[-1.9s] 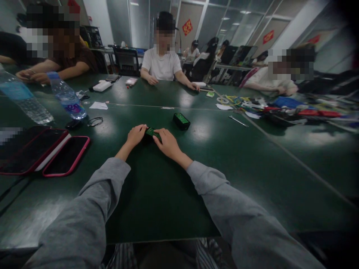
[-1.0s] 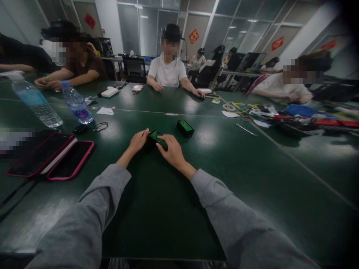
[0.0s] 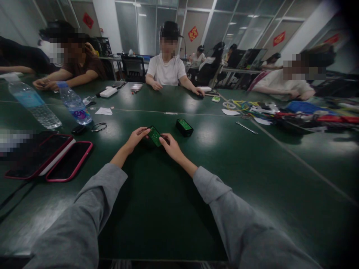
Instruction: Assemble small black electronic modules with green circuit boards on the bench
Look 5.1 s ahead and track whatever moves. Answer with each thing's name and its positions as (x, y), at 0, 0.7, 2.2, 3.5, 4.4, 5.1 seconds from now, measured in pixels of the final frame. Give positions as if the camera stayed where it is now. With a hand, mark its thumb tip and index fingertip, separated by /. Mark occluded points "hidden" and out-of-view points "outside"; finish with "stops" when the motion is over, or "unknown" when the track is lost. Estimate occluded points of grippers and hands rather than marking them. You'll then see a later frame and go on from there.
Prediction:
green circuit board with small display: (155, 136) hidden (141, 148) (148, 147) stops
black plastic module case: (155, 137) (149, 140) (146, 143) (152, 133) (147, 132) (147, 132)
green circuit board with small display: (185, 124) (185, 124) (185, 124) (185, 124) (185, 125) (175, 131)
left hand: (150, 130)/(151, 130) (145, 128)/(147, 128) (133, 123)/(137, 125) (144, 126)/(146, 130) stops
right hand: (160, 138)/(161, 135) (157, 148)/(151, 139) (147, 152)/(147, 137) (157, 142)/(153, 132) (185, 128)/(190, 125) (178, 134)/(183, 126)

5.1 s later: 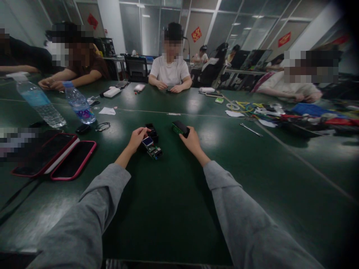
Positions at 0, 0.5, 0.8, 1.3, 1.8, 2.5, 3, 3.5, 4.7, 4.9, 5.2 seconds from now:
green circuit board with small display: (178, 132) (175, 133) (173, 133) (169, 133) hidden hidden (169, 128) stops
black plastic module case: (181, 129) (170, 133) (169, 131) (174, 126) (171, 128) (170, 133) (168, 138) stops
right hand: (181, 135)/(186, 127) (172, 140)/(173, 127) (174, 138)/(172, 128) (176, 134)/(179, 123) (174, 134)/(176, 126) (173, 135)/(174, 129) (171, 137)/(171, 133) (171, 137)/(170, 133) (168, 139)/(168, 133) stops

